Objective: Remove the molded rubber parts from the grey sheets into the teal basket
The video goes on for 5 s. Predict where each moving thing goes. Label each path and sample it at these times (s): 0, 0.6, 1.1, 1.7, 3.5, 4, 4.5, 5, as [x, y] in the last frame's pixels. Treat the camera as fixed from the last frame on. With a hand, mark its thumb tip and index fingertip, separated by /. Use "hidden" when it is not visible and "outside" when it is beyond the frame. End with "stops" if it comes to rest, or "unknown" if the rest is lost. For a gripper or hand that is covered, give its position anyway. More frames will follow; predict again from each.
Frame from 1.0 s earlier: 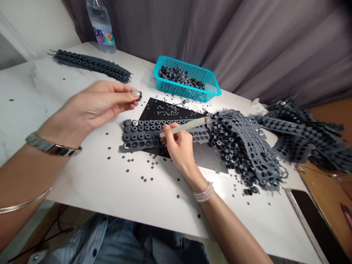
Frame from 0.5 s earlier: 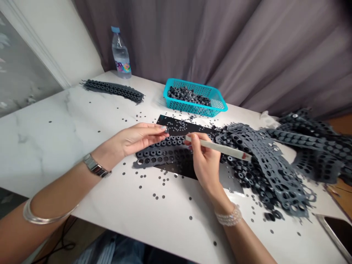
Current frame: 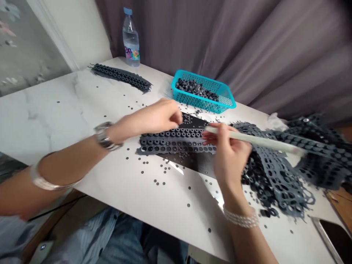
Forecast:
white stick tool: [252, 139] [195, 136] [193, 135] [202, 137] [190, 134] [208, 132] [194, 133] [185, 135]
small black rubber rings: hidden hidden hidden [166, 110] hidden [152, 121] [149, 123] [148, 118]
left hand: [181, 128]/[187, 127] [163, 143]/[165, 142] [164, 123]/[165, 124] [163, 109]/[165, 107] unknown
right hand: [223, 124]/[209, 126] [175, 135]/[170, 147] [174, 133]/[169, 145] [183, 128]/[176, 131] [171, 132]/[167, 142] [185, 124]/[175, 134] [173, 128]/[166, 139] [166, 131]/[160, 142]

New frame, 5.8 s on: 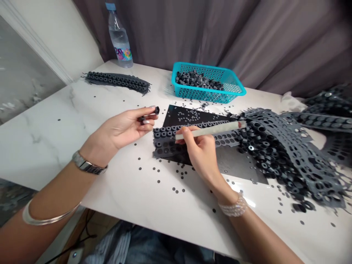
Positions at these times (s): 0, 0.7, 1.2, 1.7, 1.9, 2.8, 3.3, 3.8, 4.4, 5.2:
white stick tool: [210, 131] [192, 134] [187, 137] [217, 124] [235, 123] [278, 121] [290, 120] [237, 122] [232, 120] [242, 121]
grey rubber sheet with rings and holes: [194, 138] [194, 138] [194, 138] [194, 138] [194, 138] [195, 138] [170, 137] [171, 137] stops
small black rubber rings: [150, 115] [154, 130] [157, 140] [145, 115] [145, 117] hidden hidden hidden hidden [201, 108]
left hand: [154, 112]/[152, 111] [160, 137]/[163, 138] [157, 143]/[159, 149] [151, 110]/[150, 109] [149, 114]/[152, 108] [187, 128]/[186, 121] [147, 131]/[150, 129] unknown
right hand: [183, 127]/[176, 141] [170, 134]/[166, 144] [166, 137]/[162, 145] [189, 120]/[181, 129] [210, 115]/[203, 121] [255, 105]/[240, 110] [273, 104]/[256, 107] [220, 119]/[213, 127] [216, 120]/[209, 128] [224, 117]/[215, 124]

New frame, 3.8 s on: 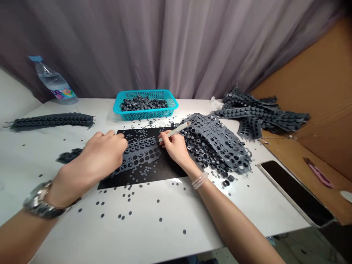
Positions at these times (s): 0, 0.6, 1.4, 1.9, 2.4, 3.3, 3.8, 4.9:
white stick tool: [175, 131] [171, 131] [178, 129] [182, 128] [173, 126] [169, 125] [176, 126] [185, 120]
small black rubber rings: hidden hidden [142, 129] [148, 130] [140, 135] [138, 135] [137, 135] hidden
right hand: [161, 132]/[159, 140] [159, 134]/[157, 142] [164, 130]/[160, 137] [168, 127]/[165, 135] [161, 126]/[158, 133] [158, 130]/[156, 137] [161, 127]/[159, 135] [174, 119]/[170, 126]

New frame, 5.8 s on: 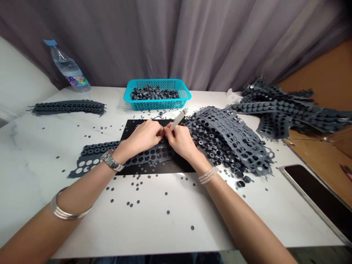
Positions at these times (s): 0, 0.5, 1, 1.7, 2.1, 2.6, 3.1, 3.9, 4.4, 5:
white stick tool: [176, 122] [194, 116] [198, 123] [186, 127] [184, 126] [184, 125] [194, 123] [181, 127] [189, 125] [202, 120]
small black rubber rings: hidden [147, 126] [147, 128] hidden hidden [151, 122] [137, 133] [136, 136] [135, 137] [141, 140]
left hand: [161, 137]/[164, 139] [151, 122]/[150, 121] [149, 125]/[150, 120] [164, 129]/[168, 131] [166, 140]/[169, 139] [153, 125]/[154, 126] [141, 124]/[142, 120] [162, 142]/[164, 145] [147, 126]/[144, 126] [150, 128]/[150, 128]
right hand: [166, 127]/[164, 135] [178, 116]/[174, 124] [179, 120]/[176, 129] [170, 130]/[168, 138] [170, 130]/[169, 139] [169, 131]/[168, 139] [176, 123]/[172, 132] [166, 132]/[165, 141] [172, 125]/[168, 135] [184, 118]/[178, 127]

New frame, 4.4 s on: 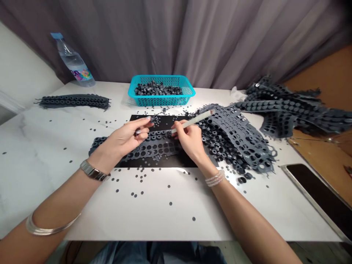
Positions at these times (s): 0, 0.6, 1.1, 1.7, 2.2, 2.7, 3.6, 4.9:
white stick tool: [193, 121] [206, 116] [248, 114] [185, 121] [182, 121] [182, 120] [185, 117] [200, 119]
left hand: [151, 120]/[149, 121] [154, 123]/[154, 123] [194, 111]/[193, 108] [164, 133]/[166, 130] [163, 131]/[165, 133] [163, 130]/[163, 132] [160, 124]/[159, 125] [148, 125]/[152, 117]
right hand: [175, 121]/[172, 131] [188, 114]/[182, 123] [223, 102]/[211, 108] [171, 123]/[169, 132] [169, 125]/[167, 132] [169, 124]/[167, 130] [172, 124]/[168, 130] [182, 117]/[179, 125]

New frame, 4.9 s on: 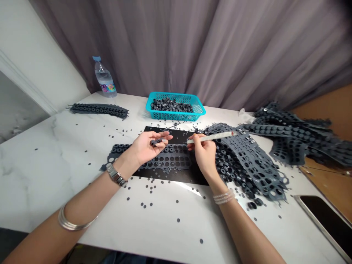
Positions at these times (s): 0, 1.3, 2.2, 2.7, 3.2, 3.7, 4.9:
white stick tool: [211, 137] [194, 156] [221, 142] [220, 146] [196, 137] [189, 137] [208, 129]
small black rubber rings: [155, 142] [182, 140] hidden hidden hidden hidden hidden
left hand: [162, 137]/[166, 131] [177, 144]/[182, 135] unknown
right hand: [194, 133]/[189, 140] [182, 146]/[194, 150] [217, 131]/[217, 137] [204, 131]/[197, 129] [183, 135]/[177, 142] [179, 138]/[174, 145] [192, 128]/[187, 133]

